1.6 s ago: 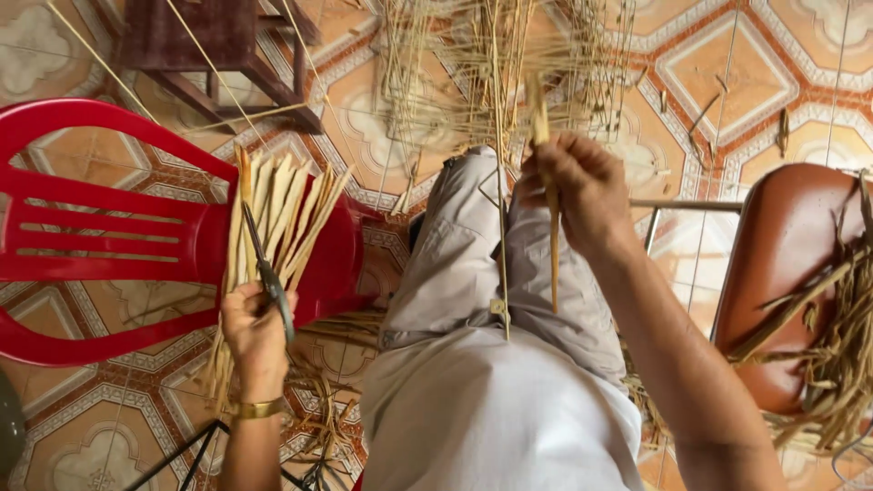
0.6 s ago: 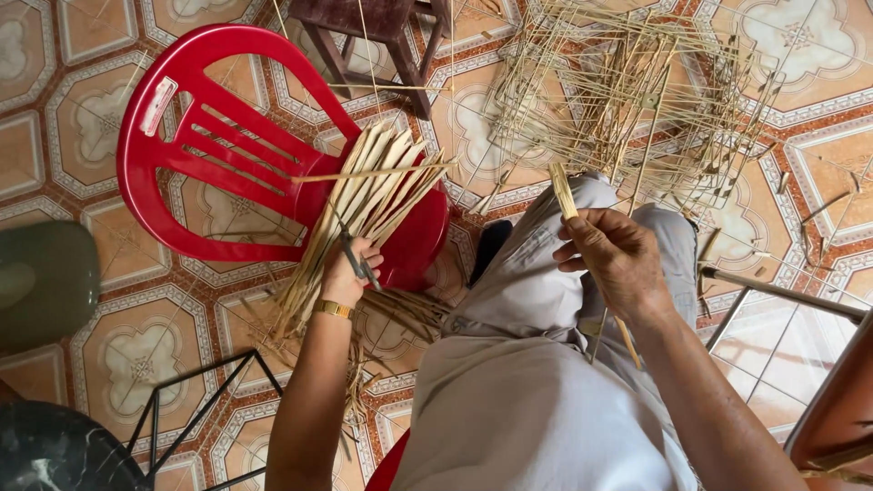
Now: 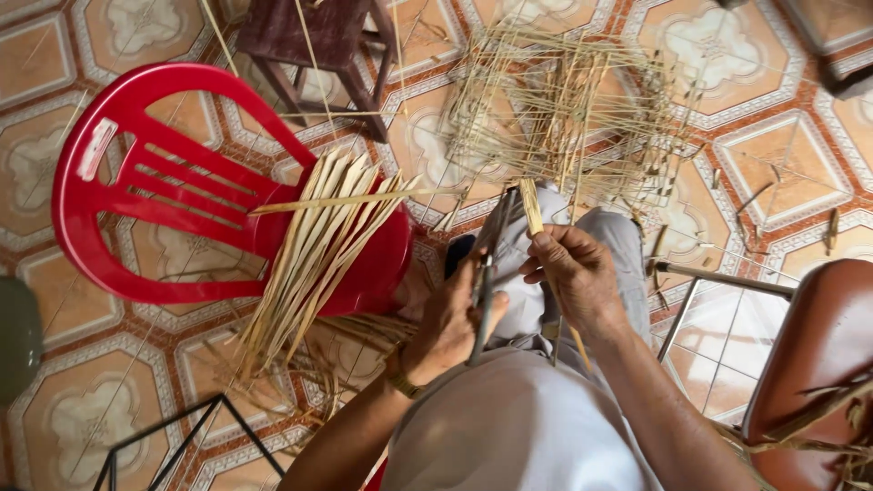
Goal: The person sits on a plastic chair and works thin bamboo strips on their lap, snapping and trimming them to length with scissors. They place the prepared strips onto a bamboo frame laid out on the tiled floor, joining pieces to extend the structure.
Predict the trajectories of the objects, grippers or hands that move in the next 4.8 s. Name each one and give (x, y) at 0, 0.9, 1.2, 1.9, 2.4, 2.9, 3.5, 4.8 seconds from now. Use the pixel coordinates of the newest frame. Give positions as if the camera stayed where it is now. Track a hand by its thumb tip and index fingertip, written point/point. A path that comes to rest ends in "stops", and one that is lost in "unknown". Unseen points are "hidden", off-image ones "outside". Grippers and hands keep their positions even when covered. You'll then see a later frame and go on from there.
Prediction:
black scissors: (487, 280) (335, 257) (334, 257) (335, 271) stops
tapered dried strip: (555, 273) (719, 246) (584, 263) (496, 217) (554, 219) (553, 217) (533, 267) (579, 230)
thin wire frame with tabs: (569, 245) (569, 245) (569, 245) (573, 243) (586, 231) (591, 234) (581, 227) (606, 229)
left hand: (500, 297)/(487, 256) (346, 279)/(329, 262) (378, 261)/(372, 259) (499, 213)/(495, 220) (560, 217)/(558, 226) (558, 215)/(552, 218) (576, 272)/(571, 266) (573, 231)/(576, 229)
right hand: (544, 240)/(535, 241) (763, 221)/(753, 221) (615, 250)/(608, 252) (590, 226)/(588, 208) (607, 222)/(587, 221) (599, 218)/(591, 223) (590, 225)/(580, 219) (604, 220)/(596, 231)

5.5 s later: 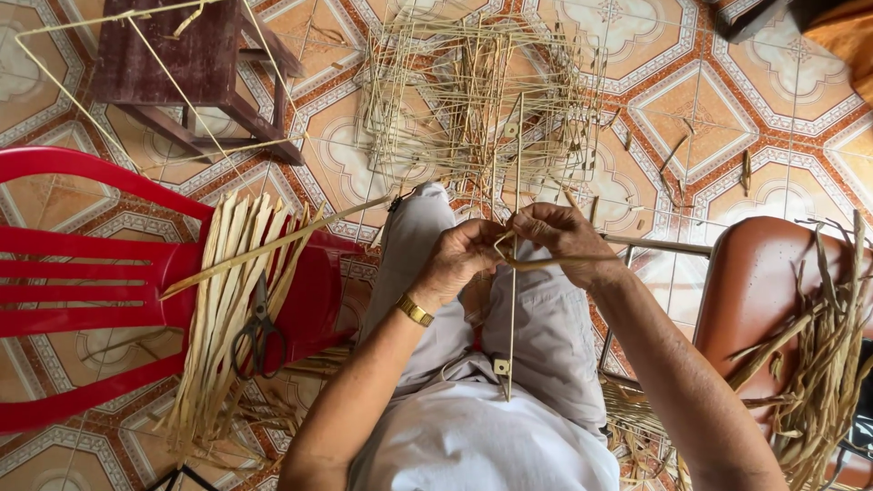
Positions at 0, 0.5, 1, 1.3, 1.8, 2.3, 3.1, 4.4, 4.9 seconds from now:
tapered dried strip: (546, 262) (499, 272) (497, 215) (494, 189) (492, 178) (558, 265) (582, 309) (567, 281) (541, 227)
thin wire frame with tabs: (514, 245) (503, 246) (528, 245) (550, 241) (553, 248) (556, 272) (561, 280) (572, 286) (580, 291)
left hand: (500, 252)/(504, 236) (500, 215)/(493, 208) (456, 197)/(463, 189) (481, 226)/(473, 227) (519, 200)/(526, 206) (558, 254)/(554, 251) (541, 275)/(548, 283) (569, 285)/(565, 278) (498, 200)/(504, 188)
right hand: (516, 222)/(513, 237) (503, 225)/(498, 224) (533, 225)/(531, 225) (551, 224)/(550, 227) (557, 225)/(548, 232) (582, 241)/(571, 245) (559, 272)/(573, 271) (582, 281)/(582, 273) (595, 277)/(598, 265)

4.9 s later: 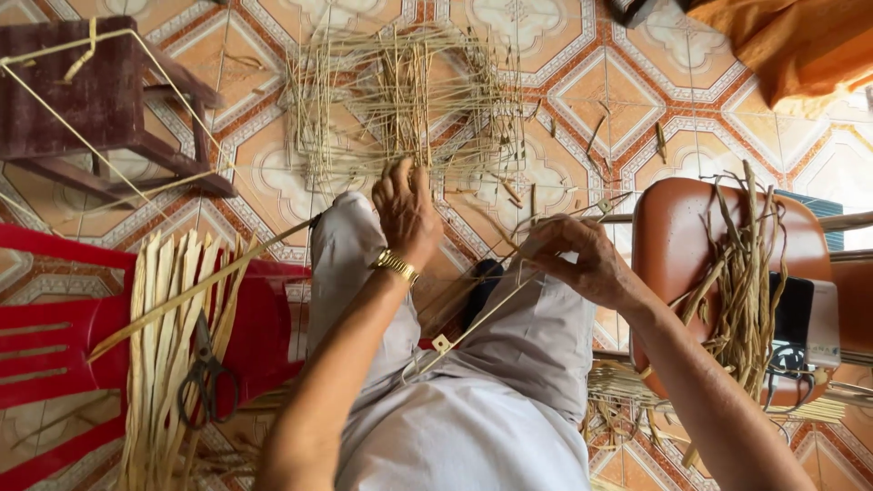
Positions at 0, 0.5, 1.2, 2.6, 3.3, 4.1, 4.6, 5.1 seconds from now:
tapered dried strip: (477, 218) (506, 189) (534, 335) (529, 316) (520, 263) (467, 186) (486, 249) (474, 207)
thin wire frame with tabs: (521, 273) (518, 273) (520, 276) (519, 277) (520, 260) (501, 241) stops
left hand: (435, 200)/(438, 187) (518, 233)/(518, 237) (513, 294)/(522, 286) (505, 263)/(505, 265) (511, 224)/(513, 228) (451, 165)/(432, 172) (480, 273)/(485, 286) (481, 219)/(483, 216)
right hand: (532, 257)/(533, 245) (528, 257)/(531, 247) (528, 274)/(529, 268) (528, 274)/(532, 271) (533, 255)/(530, 248) (502, 224)/(495, 218) (500, 233)/(487, 215) (499, 231)/(488, 220)

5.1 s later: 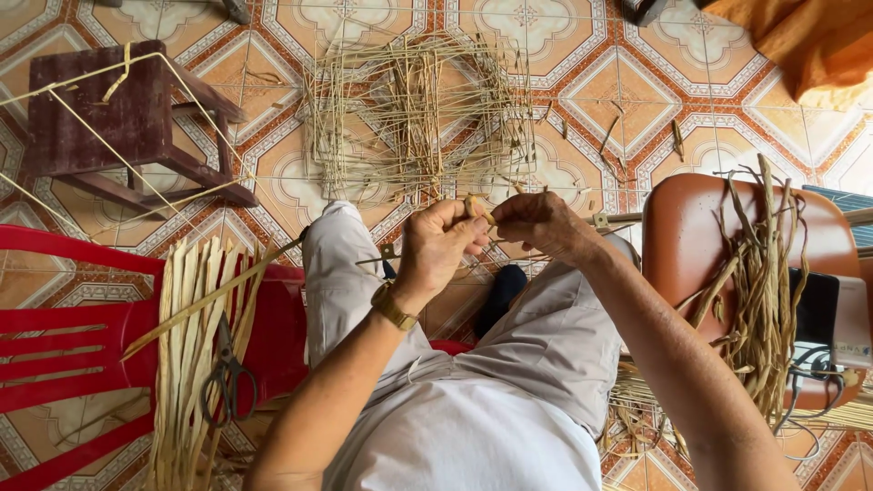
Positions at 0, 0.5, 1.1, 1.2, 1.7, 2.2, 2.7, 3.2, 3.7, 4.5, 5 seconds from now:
tapered dried strip: (476, 209) (478, 206) (495, 237) (496, 240) (456, 239) (458, 207) (467, 218) (467, 201) (466, 200) (480, 219) (475, 218)
thin wire frame with tabs: (502, 243) (505, 246) (504, 245) (500, 245) (510, 244) (504, 243) (496, 242) (480, 233) stops
left hand: (482, 220)/(484, 218) (482, 205)/(479, 207) (456, 230)/(468, 215) (471, 240)/(488, 221) (407, 215)/(408, 220) (412, 170)/(407, 191) (464, 199)/(485, 203) (461, 180)/(446, 155) (460, 176)/(449, 161) (476, 222)/(480, 216) (467, 220)/(477, 218)
right hand: (503, 232)/(492, 222) (503, 235)/(493, 225) (511, 240)/(496, 235) (509, 234)/(495, 231) (500, 223)/(498, 234) (501, 233)/(496, 234) (490, 215)/(491, 227) (483, 206)/(479, 217) (485, 218)/(478, 217) (493, 226)/(484, 220) (497, 227)/(484, 222)

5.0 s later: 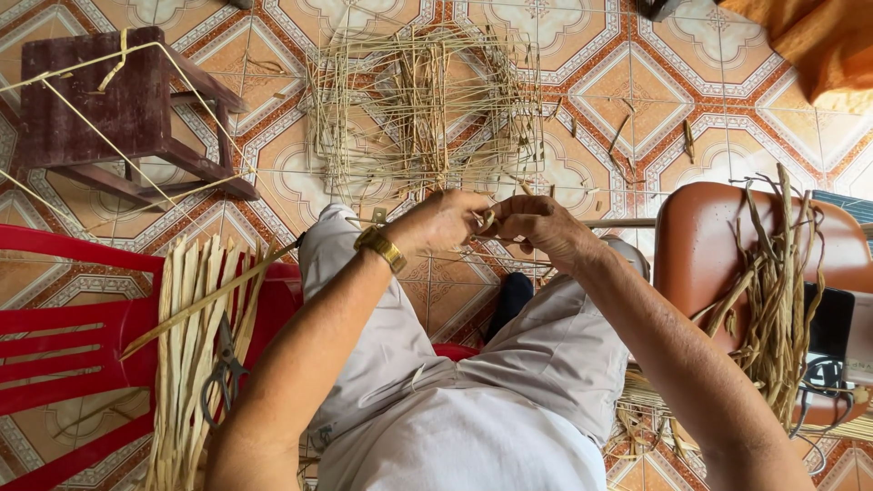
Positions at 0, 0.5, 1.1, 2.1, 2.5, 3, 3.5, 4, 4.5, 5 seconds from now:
tapered dried strip: (486, 220) (485, 212) (476, 237) (444, 236) (446, 205) (474, 236) (468, 262) (494, 224) (481, 225) (318, 249)
left hand: (477, 221)/(488, 219) (466, 216)/(478, 215) (471, 256)/(472, 257) (408, 241)/(409, 251) (417, 269)/(400, 253) (476, 239)/(479, 224) (457, 219)/(455, 228) (483, 234)/(473, 229) (465, 231)/(451, 244) (325, 260)/(323, 276)
right hand: (508, 230)/(494, 224) (499, 202)/(495, 231) (504, 198)/(496, 224) (490, 226)/(489, 230) (492, 227)/(484, 230) (490, 224)/(482, 226) (488, 226)/(482, 228) (492, 230)/(490, 221) (493, 226)/(488, 226) (502, 205)/(496, 212)

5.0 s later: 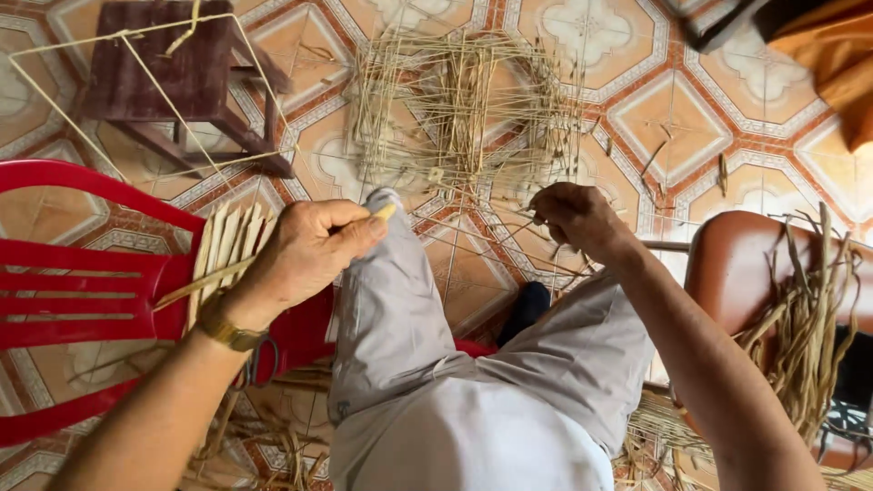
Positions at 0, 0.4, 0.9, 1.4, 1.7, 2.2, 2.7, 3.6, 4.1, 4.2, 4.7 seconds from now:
tapered dried strip: (374, 218) (433, 222) (464, 250) (466, 237) (478, 239) (466, 245) (483, 221) (449, 203) (455, 240) (457, 244) (467, 231)
left hand: (380, 229)/(374, 245) (444, 226)/(443, 219) (484, 216)/(490, 218) (482, 205)/(485, 182) (496, 219)/(502, 207) (505, 200)/(496, 207) (505, 215)/(491, 223) (433, 219)/(429, 206) (431, 256)/(425, 246) (436, 255)/(429, 248) (464, 236)/(457, 210)
right hand: (542, 203)/(535, 211) (535, 210)/(520, 213) (522, 220)/(515, 216) (525, 218)/(517, 214) (525, 221)/(516, 209) (527, 221)/(519, 204) (527, 220)/(520, 212) (516, 233)/(516, 228) (526, 200)/(515, 228) (532, 204)/(514, 226) (525, 219)/(514, 223)

